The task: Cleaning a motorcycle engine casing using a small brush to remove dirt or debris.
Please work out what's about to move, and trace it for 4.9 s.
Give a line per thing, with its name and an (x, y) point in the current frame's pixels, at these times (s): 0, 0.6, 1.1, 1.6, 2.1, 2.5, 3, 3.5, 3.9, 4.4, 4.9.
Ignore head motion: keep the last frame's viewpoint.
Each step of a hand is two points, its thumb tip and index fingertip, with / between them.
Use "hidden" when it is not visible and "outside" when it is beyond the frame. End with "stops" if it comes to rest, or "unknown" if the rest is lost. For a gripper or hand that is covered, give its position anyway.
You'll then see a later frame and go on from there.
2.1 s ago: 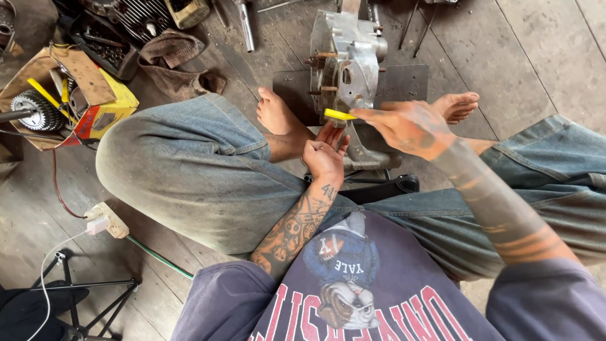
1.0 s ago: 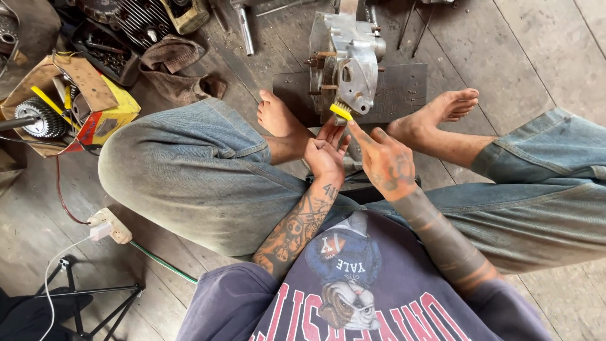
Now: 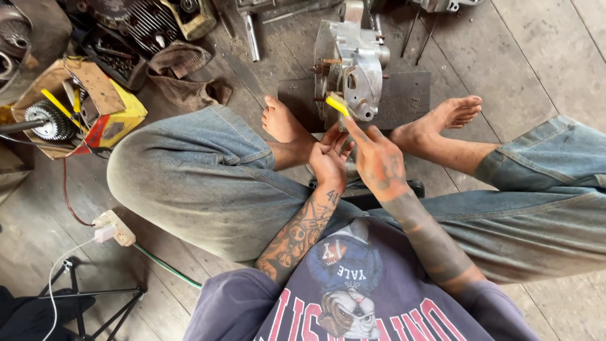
yellow-handled small brush: (346, 113) (358, 128) (352, 123) (372, 139) (358, 133) (356, 135) (353, 126) (362, 129) (363, 129) (374, 140) (392, 147)
right hand: (363, 141)/(345, 115) (375, 152)/(358, 130) (374, 140)/(351, 122) (389, 161)/(372, 143) (374, 155)/(359, 139) (371, 155)/(357, 138) (371, 146)/(352, 127) (378, 149)/(361, 129) (381, 150)/(362, 128) (391, 162)/(374, 142) (404, 168)/(391, 148)

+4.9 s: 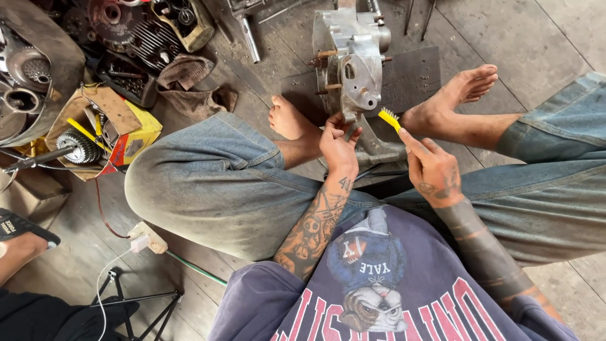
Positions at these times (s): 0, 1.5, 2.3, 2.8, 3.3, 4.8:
yellow-handled small brush: (398, 128) (362, 111) (374, 116) (358, 107) (340, 98) (343, 98)
silver engine casing with tubular arm: (353, 77) (340, 71) (345, 70) stops
right hand: (414, 148)/(396, 129) (380, 119)/(360, 109) (392, 125)/(373, 113) (380, 118)/(357, 102) (362, 106)/(342, 92) (364, 114)/(341, 97)

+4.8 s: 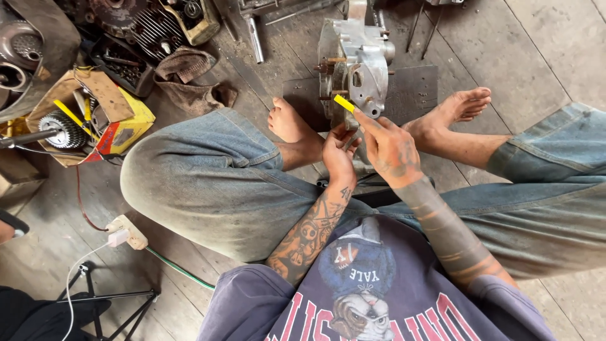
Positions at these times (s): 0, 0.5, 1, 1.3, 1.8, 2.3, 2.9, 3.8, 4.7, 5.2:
yellow-handled small brush: (353, 110) (375, 122) (381, 125) (373, 120) (374, 120) (373, 134) (409, 129) (384, 141) (418, 107) (386, 133)
left hand: (344, 142)/(348, 124) (339, 141)/(347, 125) (340, 141)/(349, 126) (338, 141)/(347, 124) (339, 142)/(347, 125) (338, 141)/(347, 123) (336, 139)/(347, 122) (328, 135)/(340, 121) (390, 113)/(337, 98) (378, 100)/(338, 62)
right hand: (372, 128)/(352, 109) (399, 136)/(383, 124) (404, 132)/(387, 122) (397, 124)/(378, 116) (395, 123)/(377, 119) (398, 143)/(372, 134) (427, 144)/(410, 131) (395, 158)/(388, 140) (410, 107)/(409, 116) (368, 147)/(382, 148)

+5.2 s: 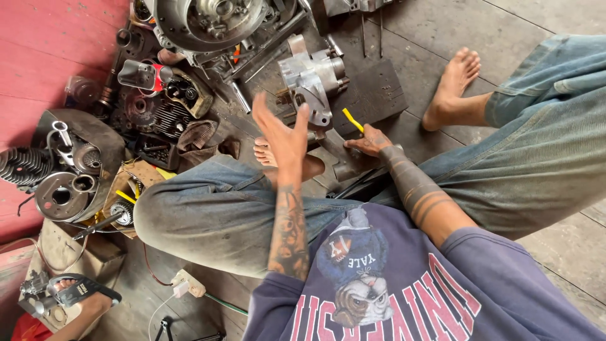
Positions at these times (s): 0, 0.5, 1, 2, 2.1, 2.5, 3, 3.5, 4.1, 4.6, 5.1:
yellow-handled small brush: (358, 125) (350, 129) (333, 137) (341, 91) (341, 87) (333, 78) (360, 32) (338, 59) (330, 51) (330, 59) (332, 56)
silver engine casing with tubular arm: (313, 98) (315, 104) (316, 103) (315, 107) (316, 107) (311, 101) (295, 93) (290, 96) (286, 89) (293, 89) (291, 89)
left hand: (307, 106)/(264, 92) (278, 112)/(323, 90) (286, 107)/(317, 97) (282, 121)/(284, 92) (287, 123)/(287, 93) (297, 122)/(289, 90) (292, 111)/(278, 74) (290, 111)/(273, 72) (286, 118)/(253, 80) (286, 134)/(262, 87) (294, 131)/(261, 82)
right hand: (346, 144)/(362, 139) (334, 150)/(347, 144) (327, 165)/(343, 143) (357, 117)/(355, 98) (362, 111)/(355, 93) (359, 95)/(348, 80) (365, 44)/(380, 51) (352, 62)/(351, 58) (338, 51)/(332, 52) (333, 62)/(329, 64) (340, 50)/(336, 54)

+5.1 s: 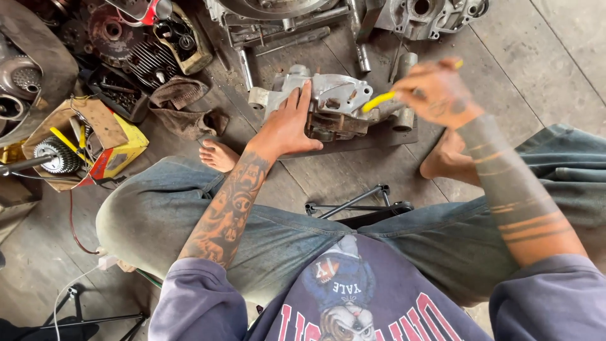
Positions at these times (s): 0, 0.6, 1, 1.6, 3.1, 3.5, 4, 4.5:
yellow-handled small brush: (393, 94) (398, 95) hidden hidden (384, 99) (393, 92) (378, 108) (380, 104)

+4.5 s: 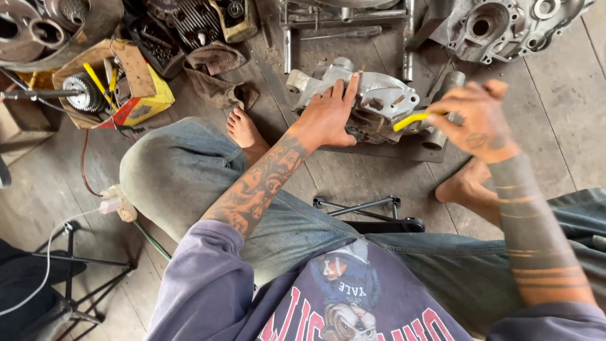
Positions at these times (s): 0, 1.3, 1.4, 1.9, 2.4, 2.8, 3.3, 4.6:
yellow-handled small brush: (425, 116) (454, 104) (453, 105) (452, 109) (440, 117) (456, 107) (441, 106) (469, 98)
left hand: (349, 138)/(352, 73) (351, 132)/(355, 71) (350, 129)/(352, 71) (356, 125)/(350, 78) (356, 122)/(351, 79) (354, 119)/(349, 78) (349, 120)/(344, 76) (338, 133)/(353, 73)
right hand: (434, 114)/(432, 112) (451, 111)/(457, 106) (448, 112)/(453, 106) (450, 114)/(454, 108) (441, 118)/(445, 113) (451, 112)/(456, 106) (438, 111)/(445, 108) (455, 105)/(463, 104)

